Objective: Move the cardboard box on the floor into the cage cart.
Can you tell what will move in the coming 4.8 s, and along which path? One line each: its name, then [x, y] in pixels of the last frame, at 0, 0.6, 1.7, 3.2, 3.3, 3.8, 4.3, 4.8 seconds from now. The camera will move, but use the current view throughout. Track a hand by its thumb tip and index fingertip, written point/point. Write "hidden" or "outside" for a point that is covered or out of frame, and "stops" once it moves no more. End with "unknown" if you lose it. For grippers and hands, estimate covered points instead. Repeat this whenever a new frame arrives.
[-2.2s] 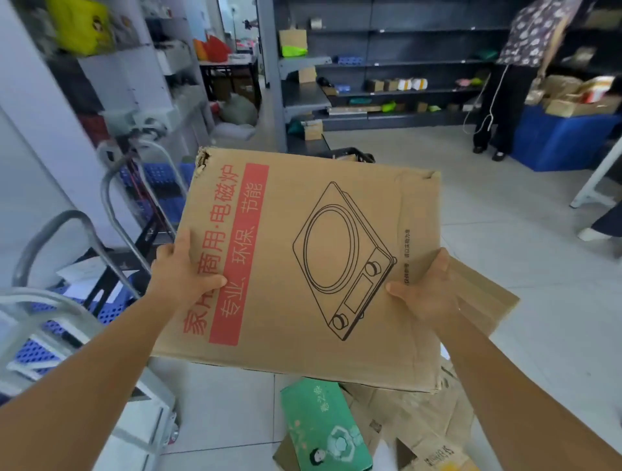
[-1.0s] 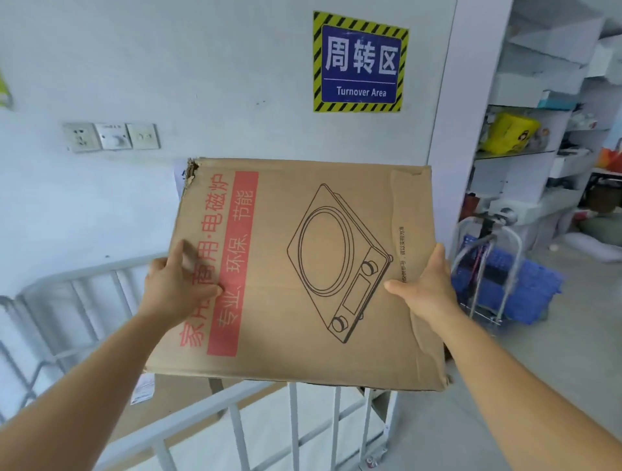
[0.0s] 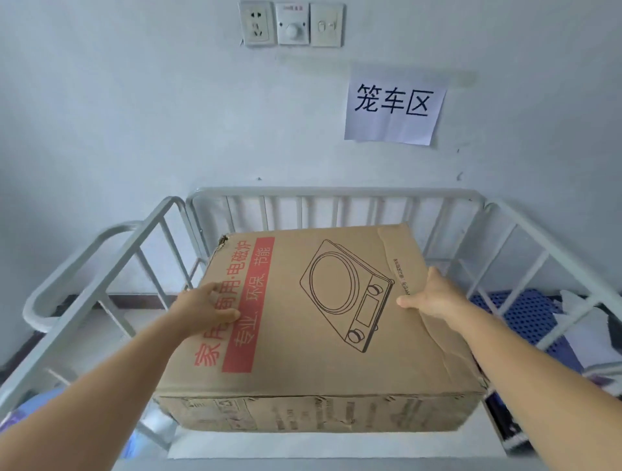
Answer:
induction cooker cardboard box: [319, 313] [281, 353] [247, 400] [224, 379] [224, 379] [224, 379] [224, 379] hidden
left hand: [242, 310]/[223, 283] [217, 365]/[204, 351] [198, 410]/[187, 379] [240, 348]/[237, 322] [248, 342]/[246, 314] [313, 371]/[321, 327] outside outside
right hand: [390, 302]/[419, 285] [333, 344]/[352, 330] [298, 404]/[316, 397] [275, 357]/[287, 330] [284, 355]/[298, 327] [354, 385]/[386, 352] outside unknown

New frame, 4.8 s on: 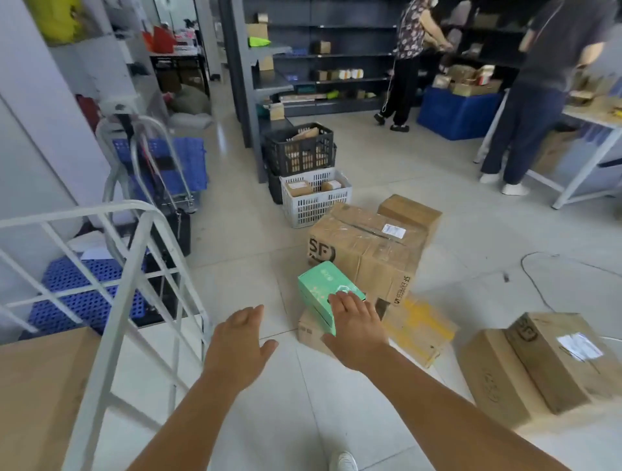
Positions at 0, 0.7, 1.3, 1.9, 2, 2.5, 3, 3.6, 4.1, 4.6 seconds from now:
large taped SF cardboard box: [364, 251] [364, 251] [364, 251] [364, 251] [364, 251] [367, 251] [368, 255] [360, 225] [327, 192] [283, 172]
left hand: [277, 329]/[260, 295] [364, 259]/[356, 235] [348, 222]/[340, 208] [332, 210]/[328, 202] [331, 212]/[328, 205] [332, 226]/[322, 219] [334, 230]/[322, 219] [318, 204]/[303, 194] [283, 183]/[259, 172] [246, 176]/[213, 169]
right hand: [321, 326]/[331, 287] [408, 271]/[421, 249] [412, 243]/[422, 231] [395, 233]/[410, 227] [396, 236]/[411, 230] [400, 250]/[419, 249] [401, 254]/[421, 255] [394, 217]/[414, 217] [369, 181]/[383, 174] [335, 147]/[342, 140]

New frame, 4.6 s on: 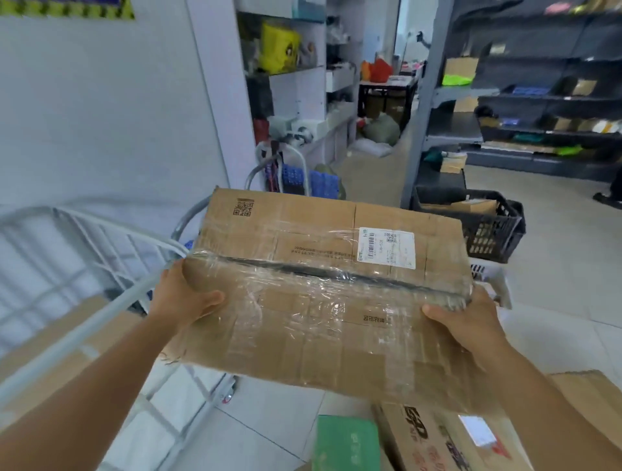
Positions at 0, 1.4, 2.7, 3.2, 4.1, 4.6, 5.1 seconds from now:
large taped SF cardboard box: [328, 289] outside [100, 386] [119, 392] [126, 407] [123, 415] [123, 415]
left hand: [222, 297]/[192, 267] outside outside [7, 450]/outside [43, 456]/outside [24, 378]/outside [12, 333]/outside
right hand: [417, 305]/[455, 287] outside [108, 320]/[132, 306] [132, 333]/[147, 316] [142, 352]/[149, 326] [87, 336]/[85, 312] [48, 310]/[62, 276]

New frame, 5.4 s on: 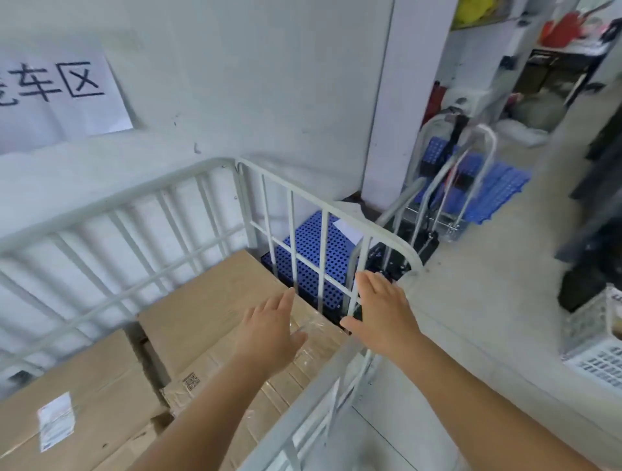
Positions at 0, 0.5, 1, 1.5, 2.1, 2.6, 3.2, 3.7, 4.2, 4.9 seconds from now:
left hand: [307, 323]/[293, 278] [484, 424]/[474, 348] outside unknown
right hand: [340, 309]/[356, 264] [524, 446]/[568, 391] outside unknown

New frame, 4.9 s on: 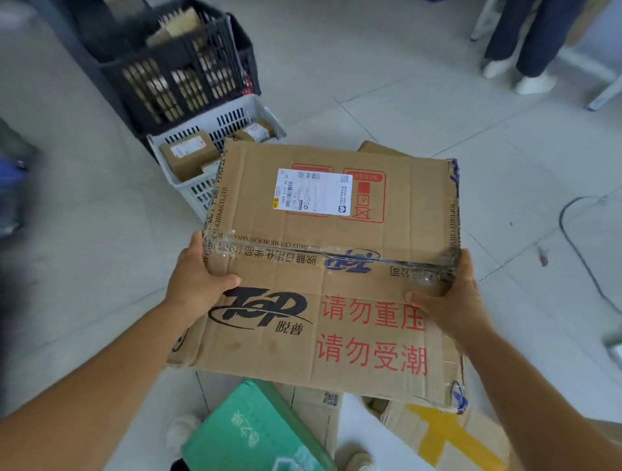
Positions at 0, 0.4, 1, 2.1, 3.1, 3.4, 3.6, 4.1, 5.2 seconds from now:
TOP logo cardboard box: [326, 267] [286, 292] hidden hidden hidden hidden hidden hidden outside
left hand: [242, 281]/[218, 239] [135, 349]/[79, 289] unknown
right hand: [403, 295]/[442, 259] [412, 299]/[449, 230] unknown

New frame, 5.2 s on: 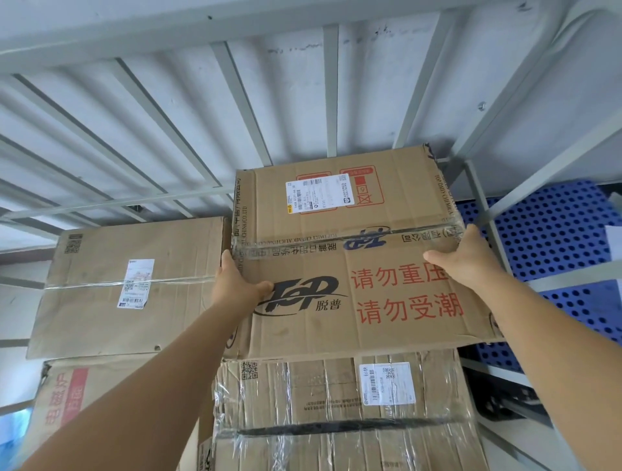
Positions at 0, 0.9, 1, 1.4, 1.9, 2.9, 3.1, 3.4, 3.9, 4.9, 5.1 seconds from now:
TOP logo cardboard box: [352, 251] [168, 285] [138, 292] [88, 298] [74, 292] [64, 280] [64, 280] [64, 280] [64, 280] hidden hidden
left hand: [272, 285]/[232, 253] [52, 367]/[2, 332] [14, 376]/outside outside [10, 398]/[9, 332] outside outside outside unknown
right hand: [425, 253]/[461, 232] [230, 324]/[272, 269] [196, 330]/[237, 274] [126, 326]/[163, 267] [92, 374]/[130, 297] [42, 380]/[52, 311] outside outside unknown

